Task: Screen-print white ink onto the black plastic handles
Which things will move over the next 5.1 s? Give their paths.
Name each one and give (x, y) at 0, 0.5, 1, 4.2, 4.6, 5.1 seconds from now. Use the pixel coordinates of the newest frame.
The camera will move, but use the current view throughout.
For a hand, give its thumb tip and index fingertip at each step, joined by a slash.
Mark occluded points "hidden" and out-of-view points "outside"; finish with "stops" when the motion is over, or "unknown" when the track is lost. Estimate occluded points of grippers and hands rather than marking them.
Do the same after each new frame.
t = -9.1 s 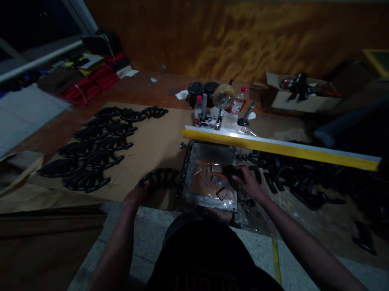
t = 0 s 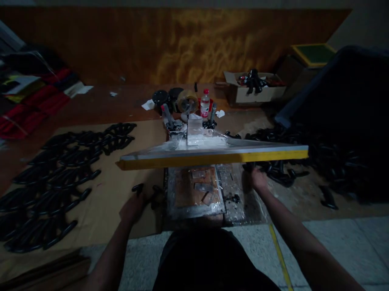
aluminium screen-printing frame: (207, 150) (217, 148) (209, 179) (210, 151) stops
black plastic handle: (249, 167) (198, 179) hidden (133, 194) (132, 194) (128, 197)
black plastic handle: hidden hidden hidden hidden (240, 169) (193, 180)
right hand: (250, 172)/(254, 171) (205, 181)/(199, 179) (234, 164)/(231, 166) unknown

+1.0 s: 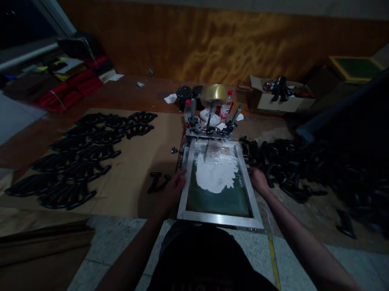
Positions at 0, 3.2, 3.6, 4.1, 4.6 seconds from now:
aluminium screen-printing frame: (217, 179) (236, 148) (236, 148) (238, 148) (220, 178)
black plastic handle: hidden hidden (254, 174) (205, 176) hidden
left hand: (183, 176)/(186, 171) (150, 184)/(148, 185) (144, 184)/(141, 188) (175, 141)/(182, 147) (182, 173)/(187, 169)

